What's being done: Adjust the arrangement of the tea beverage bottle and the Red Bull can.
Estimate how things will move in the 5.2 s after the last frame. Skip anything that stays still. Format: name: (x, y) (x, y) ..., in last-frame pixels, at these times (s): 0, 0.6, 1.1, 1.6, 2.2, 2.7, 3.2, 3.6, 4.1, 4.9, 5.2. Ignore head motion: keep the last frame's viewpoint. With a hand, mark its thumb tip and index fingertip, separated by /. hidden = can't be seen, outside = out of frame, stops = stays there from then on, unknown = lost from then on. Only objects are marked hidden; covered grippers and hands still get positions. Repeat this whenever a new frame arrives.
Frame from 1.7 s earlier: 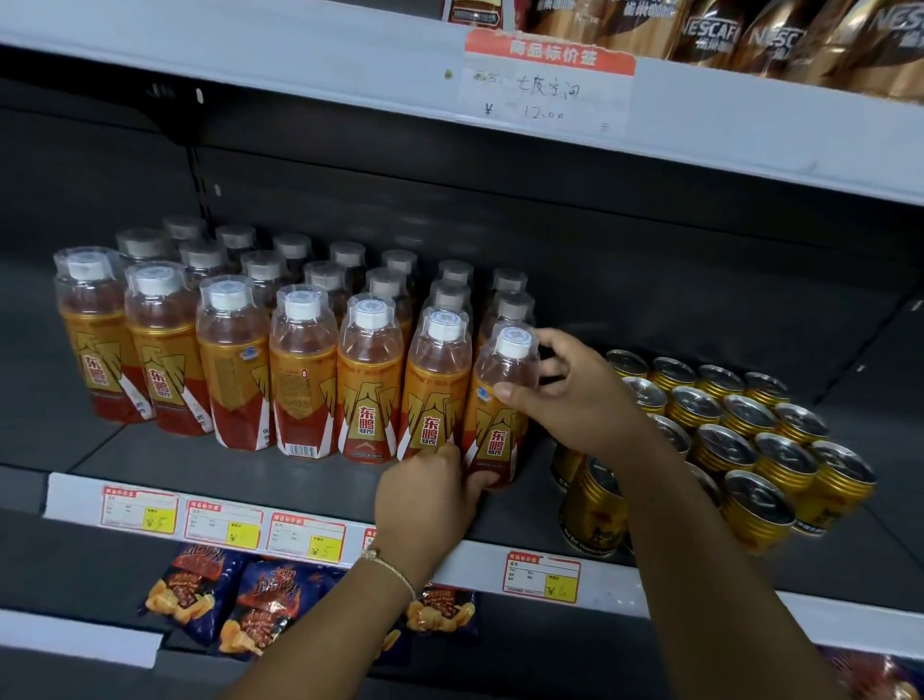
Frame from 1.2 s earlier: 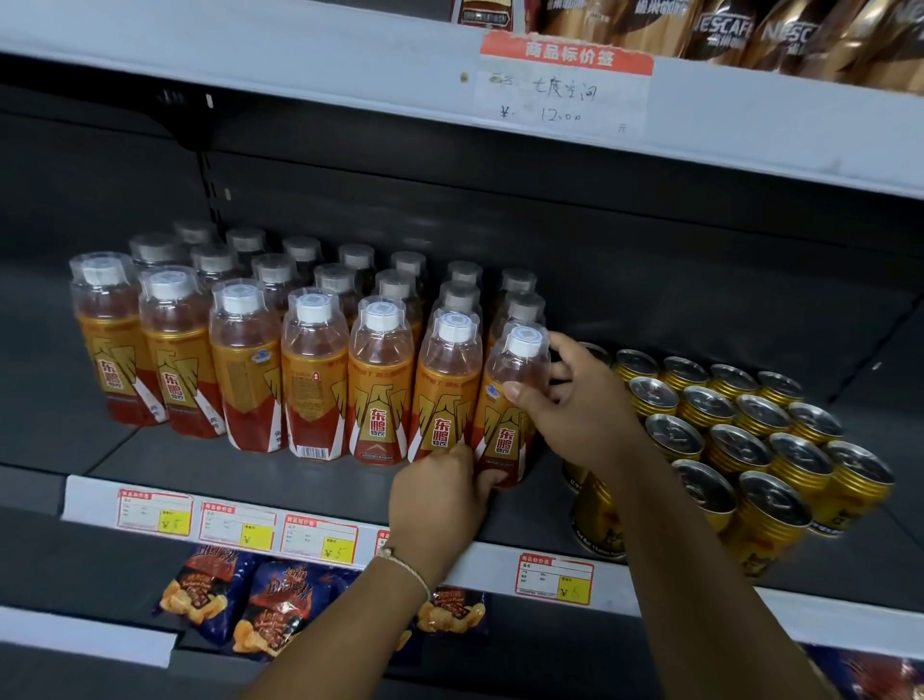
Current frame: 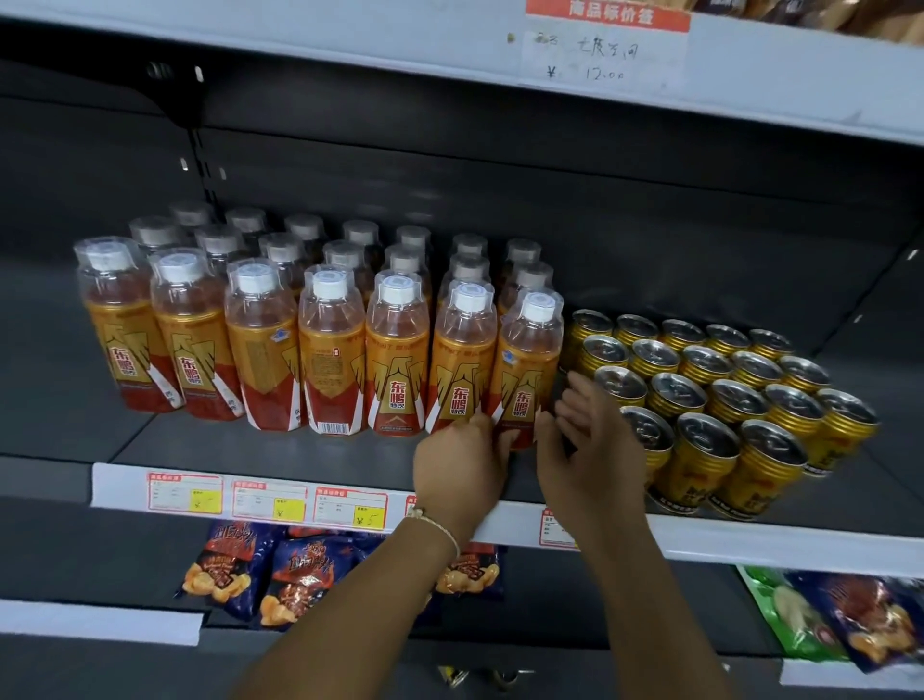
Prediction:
orange drink bottle with white cap: (266, 349) (266, 349) (266, 349) (256, 337) (256, 346) (249, 359) (254, 359) (256, 352) (260, 346) (263, 343) (267, 344)
left hand: (513, 423)/(489, 435) (412, 459)/(410, 443) (279, 412)/(280, 406) (233, 378)/(238, 375) (264, 407)/(227, 390) (269, 422)/(216, 389) (263, 417)/(235, 407) (276, 409)/(232, 420) (278, 403)/(236, 424) (279, 402)/(240, 424) (264, 396)/(244, 417)
right hand: (540, 414)/(570, 370) (472, 448)/(468, 410) (330, 383)/(332, 349) (230, 272)/(226, 231) (219, 275)/(227, 242) (177, 271)/(228, 270) (196, 283)/(234, 255) (213, 277)/(229, 244) (222, 274)/(247, 245) (225, 273)/(257, 246) (269, 234)/(287, 212)

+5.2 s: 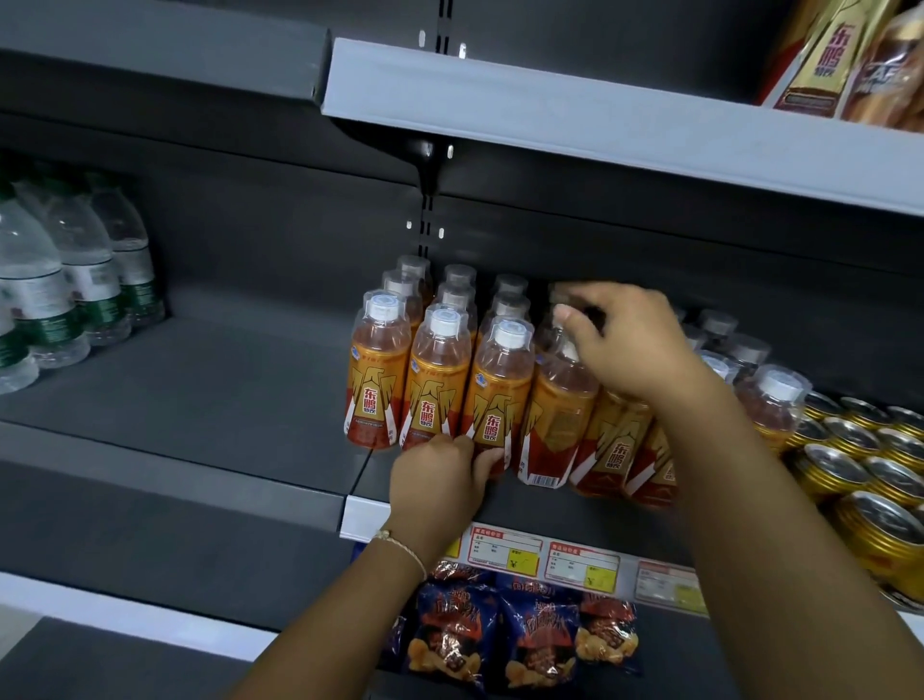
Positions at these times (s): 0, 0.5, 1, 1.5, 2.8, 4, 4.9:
left hand: (503, 446)/(468, 462) (553, 455)/(521, 466) (564, 474)/(522, 474) (592, 467)/(524, 465) (544, 457)/(512, 468) (539, 460)/(509, 467) (506, 450)/(474, 468)
right hand: (557, 304)/(557, 282) (574, 343)/(552, 316) (566, 342)/(549, 319) (574, 344)/(552, 322) (555, 348)/(571, 315) (563, 458)/(568, 473) (540, 450)/(547, 483)

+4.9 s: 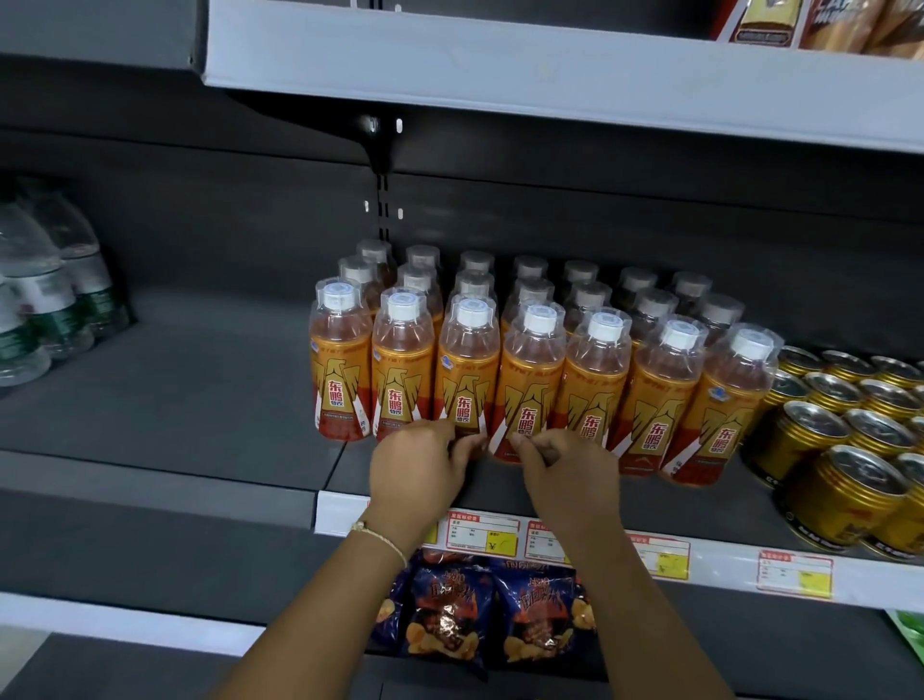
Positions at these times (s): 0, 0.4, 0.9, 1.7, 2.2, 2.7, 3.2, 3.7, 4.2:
left hand: (478, 432)/(448, 453) (419, 425)/(398, 444) (404, 418)/(381, 443) (367, 406)/(328, 380) (360, 409)/(299, 369) (513, 447)/(519, 446) (590, 451)/(591, 460) (643, 451)/(606, 462) (650, 450)/(609, 469)
right hand: (514, 429)/(524, 462) (438, 437)/(446, 456) (434, 424)/(439, 448) (402, 439)/(395, 430) (395, 447)/(399, 424) (549, 447)/(541, 451) (641, 457)/(633, 460) (678, 465)/(727, 438) (679, 459)/(713, 430)

